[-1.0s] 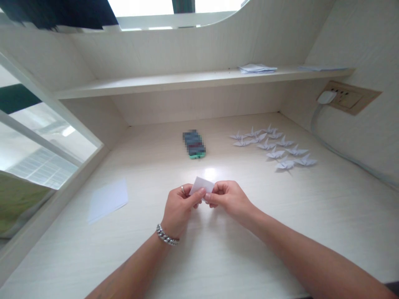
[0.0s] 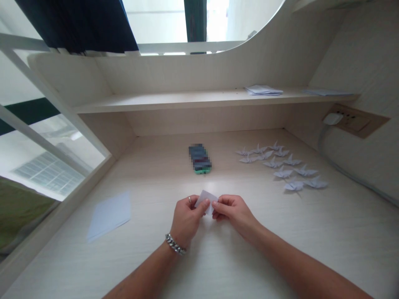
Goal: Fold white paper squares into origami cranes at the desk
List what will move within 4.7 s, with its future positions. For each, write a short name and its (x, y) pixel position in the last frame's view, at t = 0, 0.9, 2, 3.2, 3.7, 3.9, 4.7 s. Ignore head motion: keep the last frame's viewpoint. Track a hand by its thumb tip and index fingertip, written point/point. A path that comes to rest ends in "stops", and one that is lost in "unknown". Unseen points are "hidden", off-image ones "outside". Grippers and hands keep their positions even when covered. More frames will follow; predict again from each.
small folded white paper square: (206, 202) (207, 205) (211, 207) (204, 209) (210, 219) (214, 214) (214, 209)
left hand: (212, 200)/(209, 210) (214, 204)/(210, 212) (213, 203)/(210, 205) (207, 199)/(205, 203) (214, 208)/(214, 211) (211, 204)/(210, 210) (206, 197)/(204, 202)
right hand: (210, 203)/(215, 212) (213, 201)/(216, 210) (216, 201)/(217, 207) (217, 203)/(218, 209) (216, 207)/(216, 213) (219, 204)/(220, 209) (221, 199)/(222, 205)

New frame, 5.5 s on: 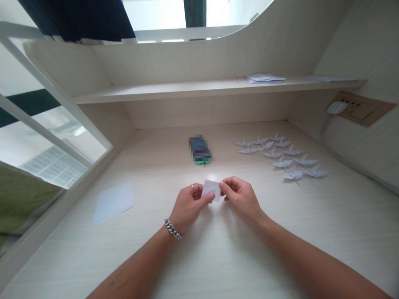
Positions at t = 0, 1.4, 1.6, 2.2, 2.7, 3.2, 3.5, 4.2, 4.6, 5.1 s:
small folded white paper square: (211, 190) (208, 185) (210, 183) (208, 192) (212, 199) (210, 201) (212, 204) stops
left hand: (215, 193)/(211, 193) (213, 191)/(209, 201) (211, 190)/(206, 198) (210, 190)/(206, 194) (212, 194)/(209, 193) (209, 197)/(209, 196) (212, 200)/(210, 198) (214, 203)/(212, 201) (211, 199)/(213, 198) (214, 202)/(212, 200)
right hand: (219, 183)/(219, 188) (213, 189)/(214, 198) (214, 187)/(216, 197) (212, 193)/(213, 198) (213, 192)/(214, 195) (212, 196)/(214, 199) (214, 200)/(215, 202) stops

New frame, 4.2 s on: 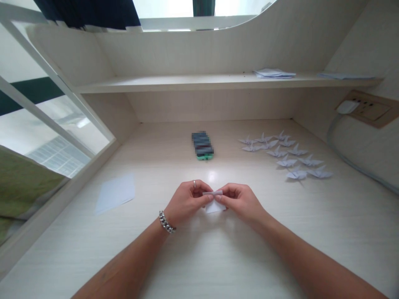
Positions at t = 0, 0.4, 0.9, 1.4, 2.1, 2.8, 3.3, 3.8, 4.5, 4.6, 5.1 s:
left hand: (216, 198)/(214, 196) (213, 195)/(214, 194) (215, 198)/(214, 195) (216, 197)/(215, 195) (212, 198)/(214, 198) (212, 197)/(214, 196) (211, 195)/(214, 197) (214, 199)/(215, 196) (216, 193)/(213, 191) (216, 194)/(214, 191) (210, 183)/(212, 180)

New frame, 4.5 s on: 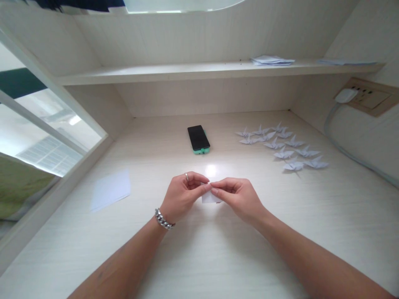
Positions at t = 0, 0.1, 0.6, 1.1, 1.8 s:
small folded white paper square: (211, 194) (210, 195) (212, 191) (211, 194) (202, 194)
left hand: (212, 187)/(209, 185) (212, 188)/(210, 185) (206, 178)/(207, 174) (212, 186)/(209, 182) (203, 185)/(201, 181)
right hand: (212, 191)/(208, 189) (211, 192)/(208, 189) (213, 188)/(212, 187) (211, 190)/(210, 189) (198, 130)/(198, 137)

